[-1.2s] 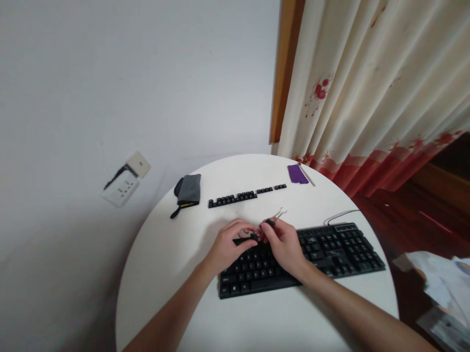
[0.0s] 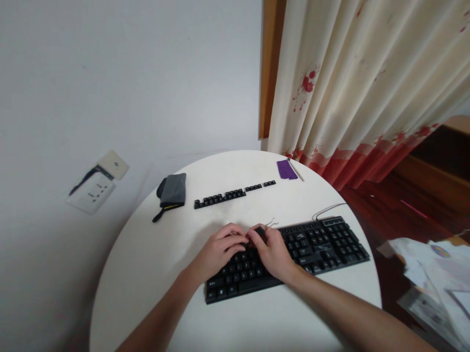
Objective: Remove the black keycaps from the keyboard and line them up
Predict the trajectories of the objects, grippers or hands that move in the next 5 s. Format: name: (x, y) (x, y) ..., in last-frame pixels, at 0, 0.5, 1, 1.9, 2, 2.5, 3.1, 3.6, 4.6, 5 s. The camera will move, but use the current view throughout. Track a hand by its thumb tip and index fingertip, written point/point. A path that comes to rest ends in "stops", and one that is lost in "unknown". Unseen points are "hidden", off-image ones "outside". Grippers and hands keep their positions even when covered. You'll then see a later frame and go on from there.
keycap puller: (261, 232) (257, 230) (257, 242) (257, 191) (256, 190) (255, 189) (254, 190) (254, 190) (306, 224) (299, 229)
black keycap: hidden (241, 237) (243, 242) (251, 197) (250, 197) (249, 195) stops
left hand: (244, 245)/(251, 244) (243, 241)/(241, 236) (245, 250)/(242, 243) (217, 227)/(231, 233) (217, 228)/(232, 233) (218, 227)/(232, 234) (219, 228)/(233, 235) (220, 228)/(234, 236) (225, 230)/(236, 237) (226, 230)/(237, 237)
right hand: (250, 231)/(247, 241) (253, 233)/(247, 238) (245, 247)/(243, 244) (254, 199)/(254, 197) (254, 199)/(254, 196) (253, 197)/(254, 196) (252, 197)/(253, 197) (252, 197)/(252, 197) (298, 227)/(296, 230) (290, 232)/(290, 239)

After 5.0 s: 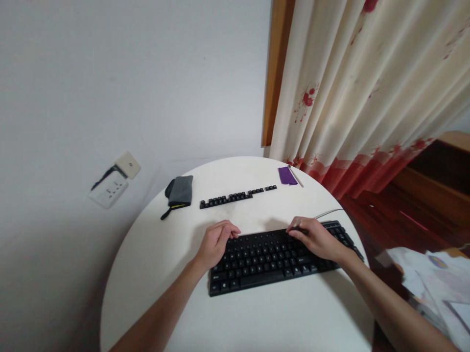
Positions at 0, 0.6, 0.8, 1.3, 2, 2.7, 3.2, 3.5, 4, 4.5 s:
keycap puller: (298, 229) (294, 221) (294, 217) (255, 221) (261, 224) (261, 222) (255, 231) (255, 232) (269, 205) (263, 193)
black keycap: hidden hidden hidden (245, 231) (247, 236) (248, 239) (243, 235) (244, 235) (258, 209) (257, 199)
left hand: (231, 227)/(240, 235) (232, 227)/(241, 236) (233, 227)/(241, 236) (247, 242)/(246, 234) (245, 239)/(247, 235) (249, 243)/(250, 241) (248, 240)/(245, 234) (248, 243)/(245, 235) (234, 228)/(239, 225) (225, 225)/(239, 229)
right hand: (290, 231)/(290, 238) (289, 223)/(291, 235) (289, 219)/(290, 231) (249, 223)/(247, 235) (254, 227)/(252, 237) (254, 224)/(252, 235) (249, 238)/(249, 239) (248, 238)/(251, 241) (259, 211)/(261, 211) (261, 201)/(261, 199)

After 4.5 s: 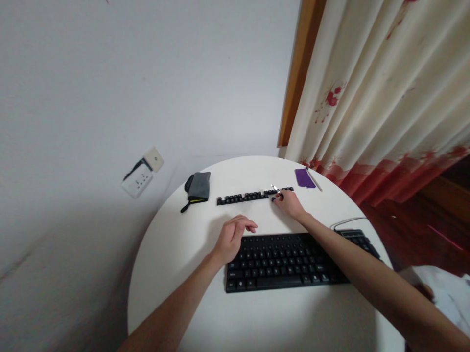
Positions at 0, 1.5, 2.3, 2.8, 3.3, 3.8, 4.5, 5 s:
keycap puller: (279, 194) (276, 193) (288, 191) (349, 222) (337, 232) (325, 236) (337, 230) (286, 229)
wide black keycap: hidden hidden hidden hidden hidden hidden (320, 237) (265, 234)
left hand: (245, 222)/(258, 228) (248, 224)/(258, 232) (248, 224)/(258, 232) (254, 227)/(261, 236) (258, 229)/(263, 238) (257, 228)/(262, 238) (259, 229)/(262, 239) (263, 240)/(268, 220)
right hand: (276, 201)/(276, 200) (272, 200)/(274, 200) (282, 191)/(281, 197) (339, 216)/(335, 222) (330, 227)/(328, 235) (318, 231)/(316, 241) (332, 224)/(327, 236) (278, 228)/(273, 233)

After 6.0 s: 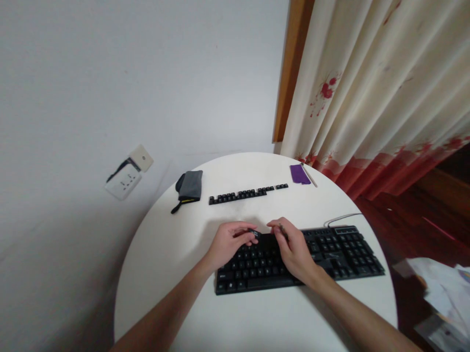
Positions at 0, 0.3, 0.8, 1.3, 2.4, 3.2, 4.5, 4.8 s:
keycap puller: (281, 231) (272, 240) (288, 199) (283, 197) (279, 189) (278, 189) (357, 232) (346, 232)
wide black keycap: (254, 234) (258, 237) (276, 203) (275, 200) (271, 192) stops
left hand: (255, 234)/(257, 229) (257, 242)/(256, 235) (233, 213)/(240, 222) (233, 213)/(239, 222) (234, 214)/(240, 224) (235, 214)/(241, 224) (252, 231)/(254, 236) (251, 231)/(253, 238)
right hand: (276, 229)/(268, 230) (263, 245)/(259, 240) (282, 204)/(281, 203) (278, 204)/(281, 203) (275, 195)/(277, 195) (274, 195)/(277, 195) (353, 227)/(345, 230) (336, 225)/(330, 229)

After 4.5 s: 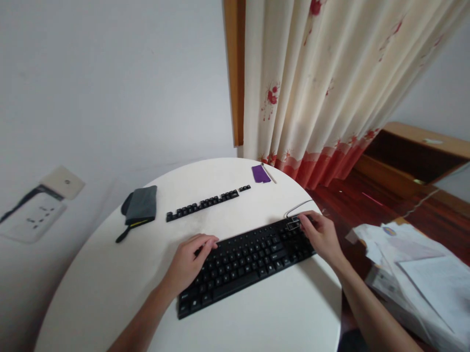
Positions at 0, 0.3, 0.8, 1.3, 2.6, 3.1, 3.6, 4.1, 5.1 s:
keycap puller: (305, 219) (299, 221) (291, 222) (293, 216) (237, 239) (234, 239) (251, 225) (250, 221) (236, 244)
black keycap: hidden hidden hidden (280, 228) (221, 245) (219, 246) hidden hidden (221, 246)
left hand: (213, 242)/(217, 247) (212, 242)/(216, 248) (214, 244)/(220, 248) (217, 247)/(222, 251) (220, 249)/(222, 244) (221, 252)/(222, 242) (217, 245)/(221, 241) (224, 255)/(231, 250) (217, 241)/(219, 246)
right hand: (301, 216)/(298, 219) (289, 217)/(287, 221) (283, 219)/(282, 226) (288, 212)/(286, 224) (229, 237)/(224, 248) (227, 239)/(225, 253) (244, 221)/(240, 234) (244, 219)/(240, 231) (221, 251)/(221, 249)

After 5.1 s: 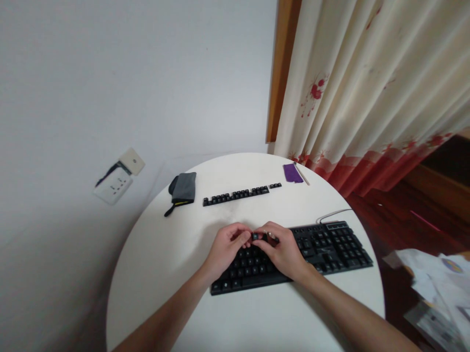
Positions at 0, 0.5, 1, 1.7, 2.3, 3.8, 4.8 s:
keycap puller: (269, 238) (284, 191) (283, 190) (280, 185) (290, 183) (336, 225) (268, 224)
black keycap: (255, 237) (278, 195) (277, 194) (273, 190) stops
left hand: (251, 231)/(252, 236) (233, 216)/(243, 229) (232, 215)/(242, 228) (233, 216)/(243, 229) (232, 215)/(243, 229) (238, 217)/(244, 229) (247, 232)/(252, 226)
right hand: (255, 241)/(254, 239) (279, 199)/(278, 195) (278, 198)/(282, 198) (275, 194)/(276, 192) (283, 184)/(283, 190) (328, 219)/(323, 229) (258, 224)/(254, 236)

